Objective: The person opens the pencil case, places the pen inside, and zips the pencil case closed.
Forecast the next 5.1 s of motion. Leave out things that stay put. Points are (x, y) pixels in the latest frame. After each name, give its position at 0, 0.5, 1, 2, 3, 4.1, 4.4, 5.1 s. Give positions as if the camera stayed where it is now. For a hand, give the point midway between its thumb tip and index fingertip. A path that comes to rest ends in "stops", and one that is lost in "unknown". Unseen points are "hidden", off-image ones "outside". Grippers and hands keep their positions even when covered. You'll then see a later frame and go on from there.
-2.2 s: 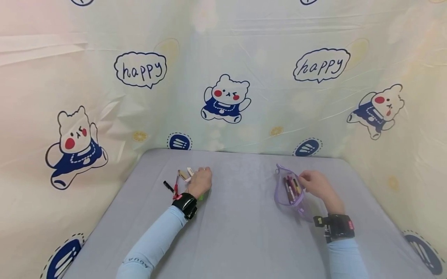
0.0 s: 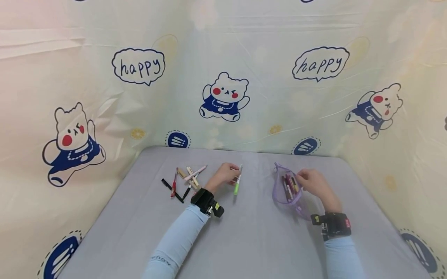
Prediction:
white pen with green cap: (238, 180) (259, 186) (273, 186) (289, 186) stops
left hand: (234, 172) (255, 178) (268, 180) (281, 177) (270, 172) (241, 168) (233, 166) (212, 167)

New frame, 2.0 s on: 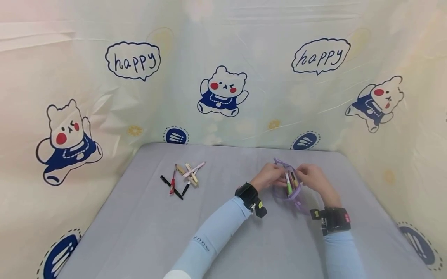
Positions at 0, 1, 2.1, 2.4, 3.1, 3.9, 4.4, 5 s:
left hand: (280, 173) (269, 168) (240, 164) (232, 163) (211, 163) (195, 163) (193, 167) (194, 169)

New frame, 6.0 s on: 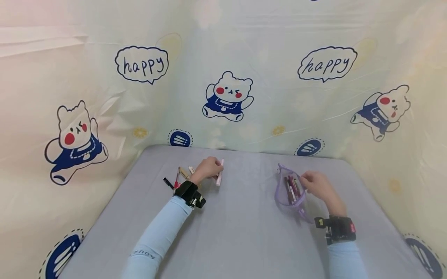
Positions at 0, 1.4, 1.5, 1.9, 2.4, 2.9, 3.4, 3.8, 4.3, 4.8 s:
pale pink pen: (221, 173) (259, 182) (261, 183) (269, 184) (278, 186) (288, 188) (290, 192) stops
left hand: (215, 169) (253, 178) (255, 178) (263, 180) (273, 183) (280, 183) (275, 183) (264, 178) (248, 173) (231, 169)

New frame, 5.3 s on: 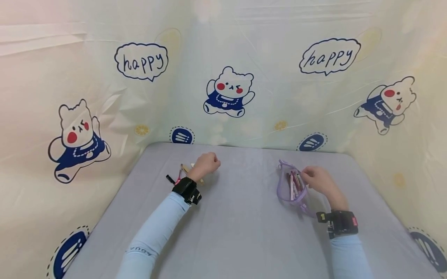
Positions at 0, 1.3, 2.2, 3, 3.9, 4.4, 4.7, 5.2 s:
cream white pen: hidden (197, 178) (215, 171) (243, 174) (270, 177) (282, 181) (285, 183) (291, 185)
left hand: (211, 164) (190, 174) (207, 172) (236, 175) (264, 178) (275, 181) (278, 182) (283, 180)

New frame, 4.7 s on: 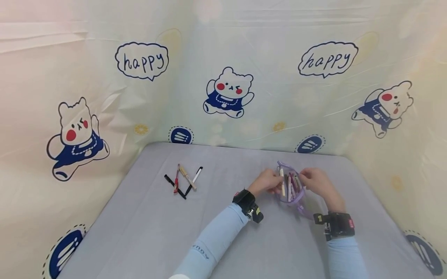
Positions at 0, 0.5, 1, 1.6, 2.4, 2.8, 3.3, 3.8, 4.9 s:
tan pen: (188, 177) (188, 177) (188, 177) (188, 177) (188, 177) (188, 177) (188, 179) (188, 180) (214, 178)
left hand: (276, 183) (281, 181) (270, 177) (235, 170) (200, 160) (182, 166) (179, 175) (179, 180) (207, 177)

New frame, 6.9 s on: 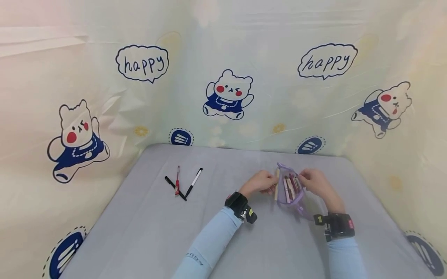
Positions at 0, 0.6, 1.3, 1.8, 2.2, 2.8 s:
tan pen: (277, 185) (286, 186) (294, 186) stops
left hand: (270, 184) (279, 183) (269, 178) (251, 173) (236, 171) (210, 168)

